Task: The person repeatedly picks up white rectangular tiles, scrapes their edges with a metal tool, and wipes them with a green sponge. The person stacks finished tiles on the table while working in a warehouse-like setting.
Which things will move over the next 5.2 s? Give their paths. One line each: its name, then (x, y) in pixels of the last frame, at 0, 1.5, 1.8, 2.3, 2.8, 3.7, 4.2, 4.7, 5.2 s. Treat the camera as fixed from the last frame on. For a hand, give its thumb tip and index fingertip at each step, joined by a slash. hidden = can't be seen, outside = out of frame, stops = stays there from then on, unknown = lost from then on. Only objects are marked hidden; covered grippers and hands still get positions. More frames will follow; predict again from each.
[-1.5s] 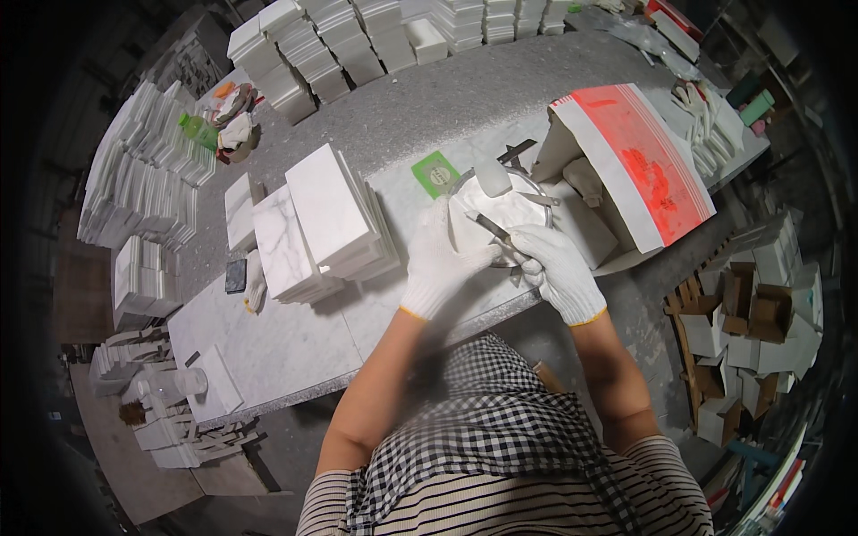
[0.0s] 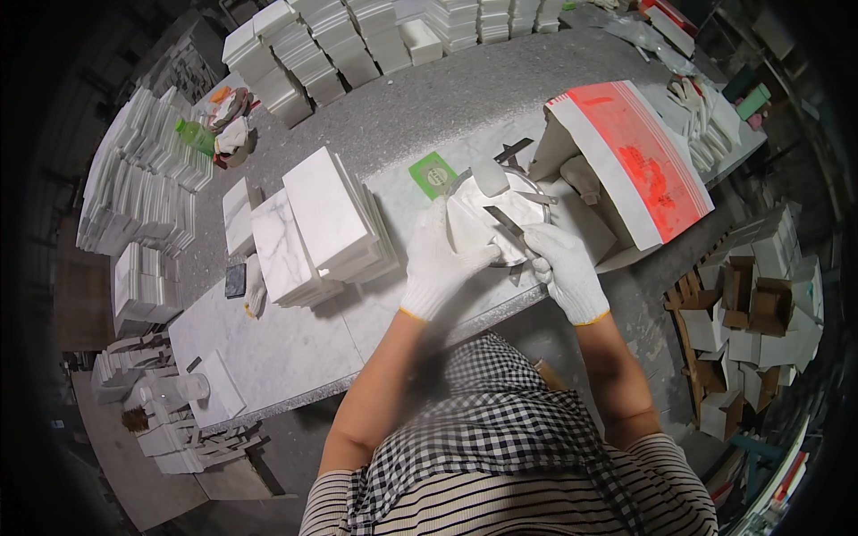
dark flat metal blade: (505, 222) (512, 242) stops
small translucent glue bottle: (489, 177) (525, 225) (528, 241) (522, 241) (520, 240) (520, 243) (521, 245) (524, 247) (528, 250)
right hand: (530, 234)/(521, 232) (536, 231)/(534, 219) (541, 236)/(537, 230) (532, 235)/(529, 229) (532, 237)/(530, 230) (533, 237)/(530, 230) (535, 238)/(533, 237) (537, 243)/(538, 237) (542, 244)/(540, 242)

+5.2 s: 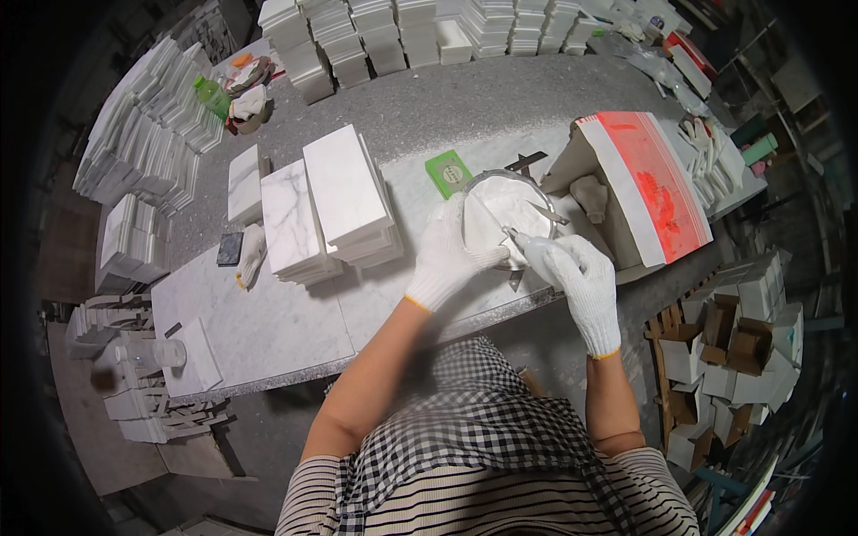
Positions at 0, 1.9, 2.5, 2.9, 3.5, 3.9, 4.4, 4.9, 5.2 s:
dark flat metal blade: (521, 246) (521, 246) (521, 246) (524, 245) (527, 244) (530, 252) (547, 232) stops
small translucent glue bottle: (539, 255) (545, 258) (513, 199) (493, 186) stops
left hand: (508, 253)/(461, 191) (506, 253)/(460, 194) (500, 252)/(455, 192) (500, 252)/(459, 194) (502, 247)/(466, 193) (509, 237)/(478, 194) (511, 236)/(475, 206) (511, 240)/(471, 196) (511, 238)/(467, 191)
right hand: (552, 252)/(548, 250) (559, 256)/(552, 253) (519, 202)/(522, 192) (506, 194)/(511, 186) (531, 257)/(538, 245) (540, 254)/(537, 250) (550, 249)/(545, 240) stops

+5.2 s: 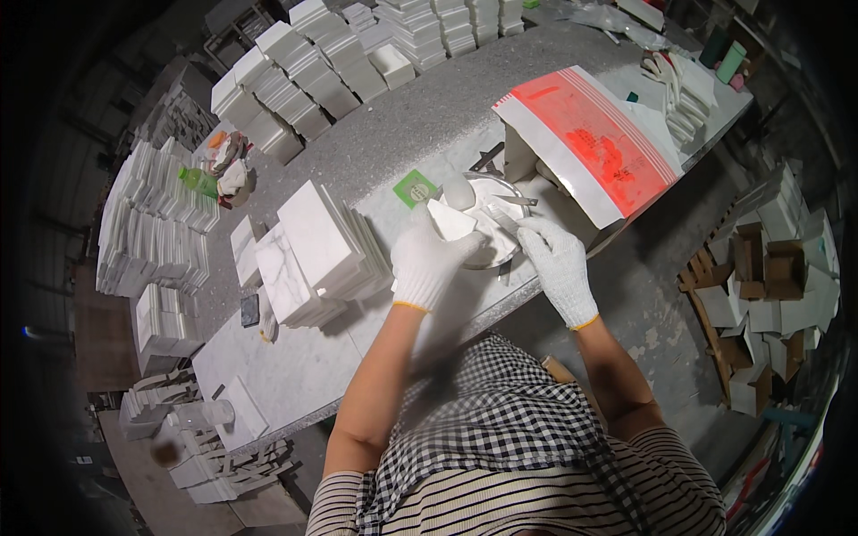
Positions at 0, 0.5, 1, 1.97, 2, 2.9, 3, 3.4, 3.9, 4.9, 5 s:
white rectangular marble tile: (448, 225) (430, 237) (406, 230) (441, 238) (441, 238) (441, 246) (442, 248) (443, 295) (455, 295) (419, 329) (412, 333)
dark flat metal blade: (504, 221) (504, 226) (507, 232) (501, 242) (501, 242) (502, 235) (504, 240) (507, 243) (497, 245) (475, 267) (473, 273)
left hand: (482, 237)/(432, 205) (466, 234)/(433, 203) (458, 210)/(453, 177) (478, 259)/(424, 200) (479, 260)/(423, 200) (486, 260)/(447, 216) (480, 261)/(448, 231) (446, 238)/(449, 243) (443, 250)/(450, 244) (419, 286)/(418, 285) (412, 294)/(410, 294)
right hand: (525, 235)/(520, 228) (519, 235)/(521, 225) (521, 239)/(522, 234) (514, 249)/(517, 245) (514, 249)/(517, 244) (519, 242)/(521, 240) (520, 242)/(523, 241) (524, 252)/(532, 248) (516, 257)/(516, 242) (498, 276)/(493, 270) (498, 278)/(493, 272)

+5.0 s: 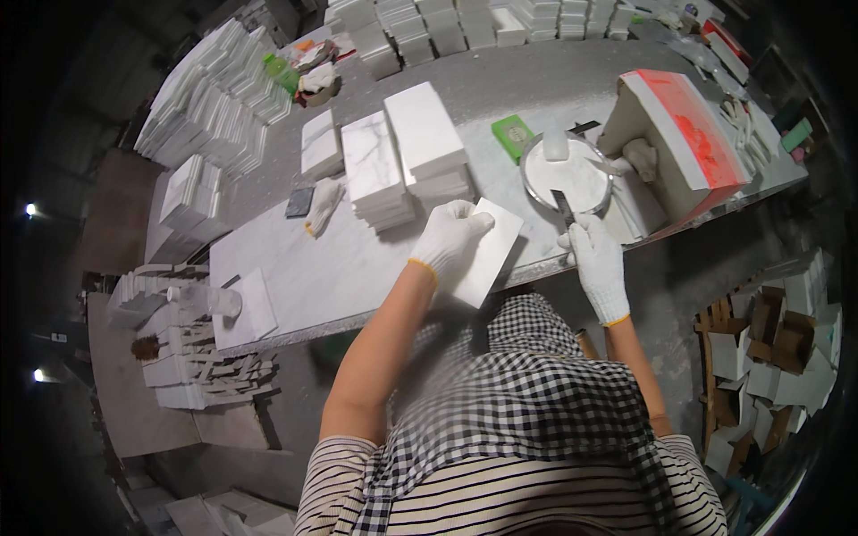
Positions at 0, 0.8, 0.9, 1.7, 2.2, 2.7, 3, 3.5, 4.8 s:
white rectangular marble tile: (484, 253) (454, 269) (454, 267) (440, 273) (433, 274) (433, 274) (433, 274) (450, 265) (459, 264)
dark flat metal blade: (563, 209) hidden hidden hidden (462, 205) (454, 261) (461, 260) (513, 266) (491, 248)
left hand: (491, 219)/(486, 221) (477, 251)/(470, 236) (477, 250)/(469, 237) (476, 235)/(464, 235) (487, 228)/(494, 248) (484, 262)/(495, 248) (485, 250)/(506, 258) (461, 272)/(456, 263) (475, 290)/(442, 239)
right hand: (577, 226)/(570, 222) (595, 191)/(600, 187) (596, 186)/(602, 182) (605, 157)/(607, 146) (484, 198)/(471, 168) (484, 266)/(482, 222) (487, 279)/(489, 234) (527, 288)/(521, 265) (505, 258)/(495, 238)

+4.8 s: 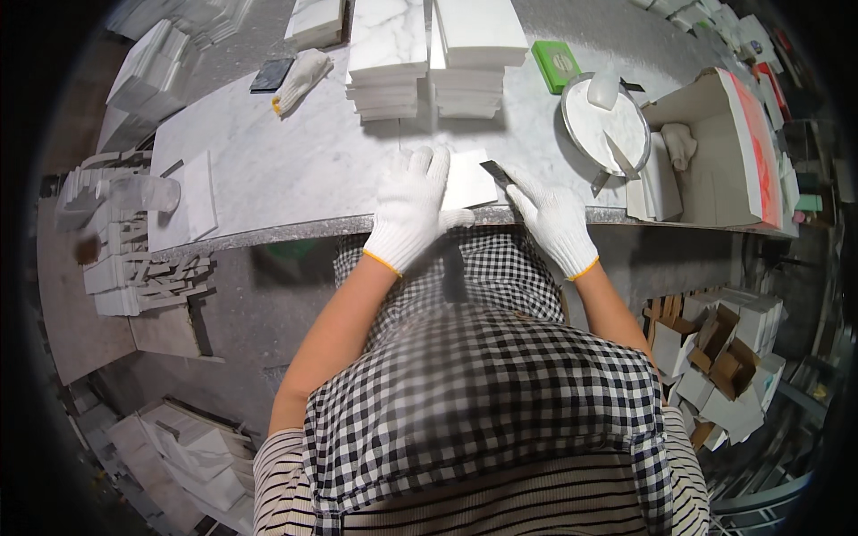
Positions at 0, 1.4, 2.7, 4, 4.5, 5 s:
dark flat metal blade: (497, 174) (491, 172) (497, 189) (493, 188) (498, 210) (499, 186)
right hand: (512, 191)/(505, 164) (508, 188)/(502, 166) (514, 204)/(507, 182) (514, 201)/(506, 181) (521, 219)/(511, 199) (519, 201)/(511, 180)

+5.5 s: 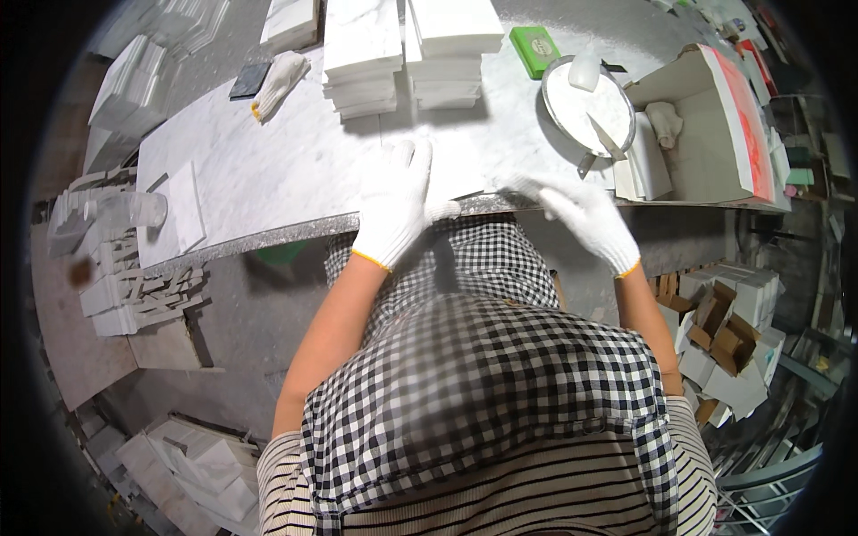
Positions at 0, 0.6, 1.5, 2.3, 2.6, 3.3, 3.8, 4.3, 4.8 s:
dark flat metal blade: (526, 189) (623, 109) (629, 119) stops
tapered steel scraper knife: (605, 137) (605, 137) (478, 147) (486, 163) (488, 165) (481, 156) (497, 179) (480, 154) (523, 173)
left hand: (451, 210)/(425, 142) (455, 206)/(426, 144) (473, 188)/(430, 132) stops
right hand: (545, 195)/(534, 180) (629, 110)/(634, 102) (487, 153)/(493, 149) (492, 169)/(497, 169) (497, 175)/(498, 172) (483, 160)/(490, 160) (504, 186)/(507, 181) (486, 163)/(491, 161) (529, 185)/(533, 179)

